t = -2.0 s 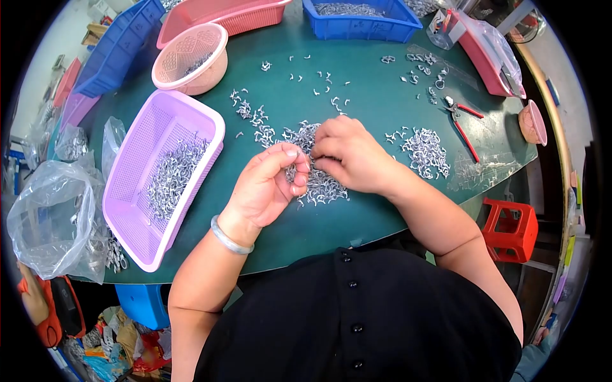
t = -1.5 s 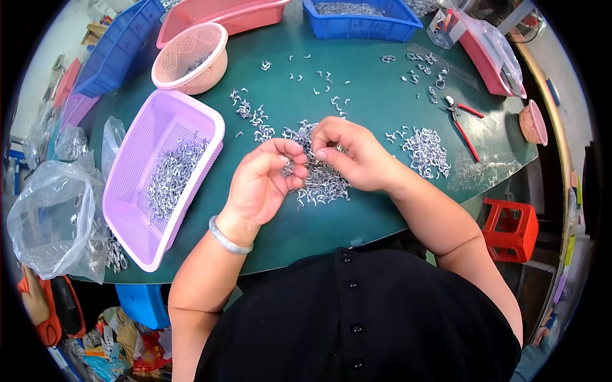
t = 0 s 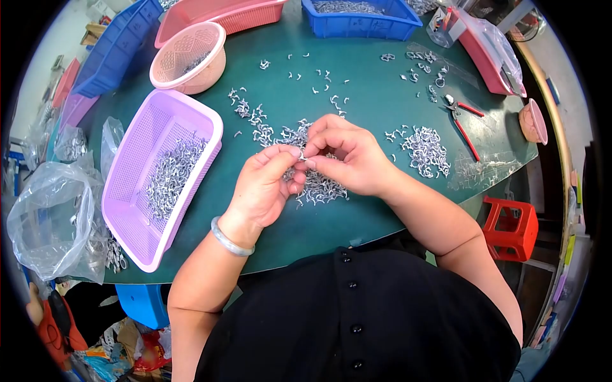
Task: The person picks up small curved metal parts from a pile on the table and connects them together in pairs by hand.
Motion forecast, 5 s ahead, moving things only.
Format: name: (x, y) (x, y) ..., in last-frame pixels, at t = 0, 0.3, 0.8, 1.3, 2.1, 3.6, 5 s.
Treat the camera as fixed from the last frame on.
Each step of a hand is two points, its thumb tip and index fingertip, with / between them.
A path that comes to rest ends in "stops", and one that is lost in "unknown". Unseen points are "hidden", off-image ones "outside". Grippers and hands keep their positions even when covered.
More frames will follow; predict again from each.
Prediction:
handful of small curved metal parts: (289, 175) (289, 172) (284, 167) (280, 161) (281, 171) (291, 173) (295, 174)
left hand: (293, 150)/(298, 153) (292, 149)/(301, 152) (301, 154)/(307, 151) (275, 145)/(284, 144) (287, 148)/(294, 150) (292, 154)/(301, 155) (298, 152)/(305, 153)
right hand: (312, 163)/(310, 157) (315, 157)/(313, 153) (317, 153)/(316, 150) (323, 168)/(319, 164) (323, 162)/(320, 158) (319, 153)/(312, 138) (322, 152)/(315, 136)

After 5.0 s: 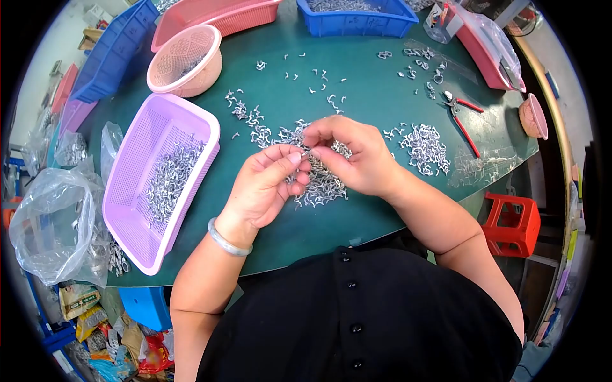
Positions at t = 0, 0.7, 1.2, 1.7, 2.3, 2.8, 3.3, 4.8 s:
handful of small curved metal parts: (293, 176) (280, 166) (274, 169) hidden hidden hidden hidden hidden
left hand: (295, 153)/(302, 154) (278, 154)/(283, 148) (276, 152)/(282, 144) (297, 155)/(299, 162) (299, 157)/(303, 156) (297, 157)/(302, 153) (302, 156)/(302, 159) (300, 152)/(305, 156)
right hand: (319, 153)/(311, 137) (323, 169)/(318, 162) (325, 170)/(319, 167) (317, 164)/(317, 160) (315, 153)/(312, 141) (318, 151)/(313, 136) (315, 156)/(309, 143) (318, 159)/(308, 138)

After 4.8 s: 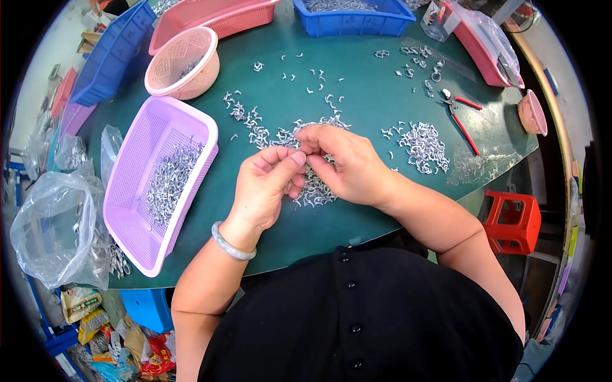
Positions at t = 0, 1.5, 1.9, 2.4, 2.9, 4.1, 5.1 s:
handful of small curved metal parts: hidden (291, 187) (290, 189) (275, 175) (257, 159) hidden hidden
small curved metal part: (298, 148) (306, 162) (305, 163) hidden hidden hidden hidden
left hand: (298, 152)/(303, 156) (296, 160)/(305, 166) (294, 159)/(304, 164) (278, 149)/(290, 152) (254, 139)/(263, 132) (152, 131)/(145, 114) (288, 151)/(298, 154)
right hand: (316, 160)/(305, 139) (318, 163)/(313, 160) (317, 169)/(312, 163) (370, 145)/(368, 141) (372, 163)/(370, 159) (319, 166)/(318, 167) (333, 166)/(333, 165)

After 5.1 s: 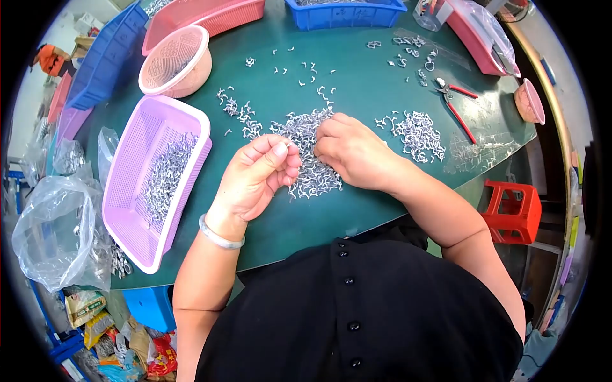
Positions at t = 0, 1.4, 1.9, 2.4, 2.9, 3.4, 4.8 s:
left hand: (280, 144)/(290, 147) (301, 157)/(305, 159) (301, 155)/(303, 157) (298, 151)/(303, 159) (296, 153)/(297, 153) (298, 155)/(297, 152) (292, 149)/(301, 150)
right hand: (327, 159)/(327, 157) (317, 149)/(313, 151) (317, 152)/(314, 153) (315, 156)/(315, 155) (318, 150)/(318, 146) (324, 144)/(319, 136) (324, 151)/(325, 149)

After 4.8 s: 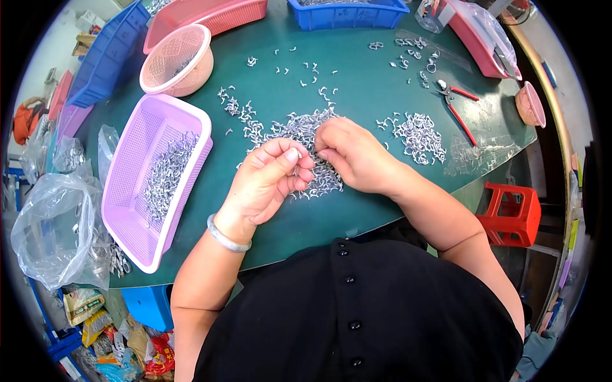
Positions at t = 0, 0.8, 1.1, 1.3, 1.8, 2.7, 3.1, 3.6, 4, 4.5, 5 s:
small curved metal part: hidden hidden hidden hidden (321, 147) (318, 143) (315, 146) (314, 149) (316, 149) (333, 149) (421, 136)
left hand: (294, 150)/(303, 151) (397, 99)/(383, 106) (427, 114)/(403, 113) (392, 88)/(383, 90) (310, 145)/(321, 156) (305, 151)/(311, 147) (305, 145)/(312, 148) (307, 149)/(310, 154) (308, 149)/(312, 154) (325, 147)/(329, 152) (403, 133)/(407, 142)
right hand: (325, 152)/(326, 150) (328, 151)/(325, 147) (336, 133)/(334, 137) (336, 132)/(329, 133) (330, 141)/(317, 121) (330, 142)/(316, 114) (329, 144)/(315, 117) (326, 147)/(314, 123) (325, 148)/(314, 125) (342, 148)/(334, 127) (435, 142)/(429, 131)

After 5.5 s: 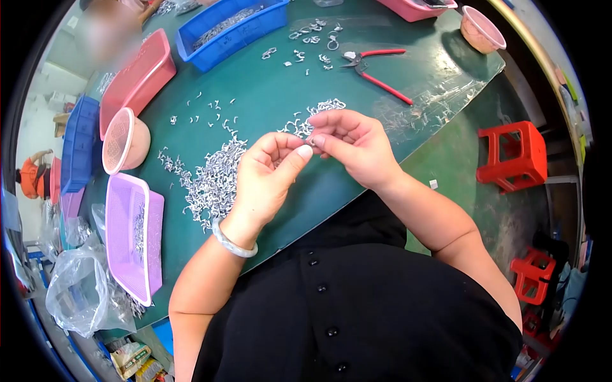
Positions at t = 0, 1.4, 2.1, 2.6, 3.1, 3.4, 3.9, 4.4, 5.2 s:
left hand: (306, 147)/(304, 145) (207, 199)/(209, 191) (219, 194)/(227, 202) (217, 194)/(224, 200) (216, 195)/(223, 195) (221, 197)/(226, 198) (220, 197)/(224, 195) (218, 182)/(222, 187) (230, 157)/(236, 169)
right hand: (320, 138)/(312, 124) (249, 185)/(246, 183) (231, 198)/(226, 194) (232, 193)/(227, 186) (230, 196)/(223, 191) (231, 197)/(220, 193) (256, 187)/(252, 182) (255, 186)/(251, 182) (250, 175)/(250, 180)

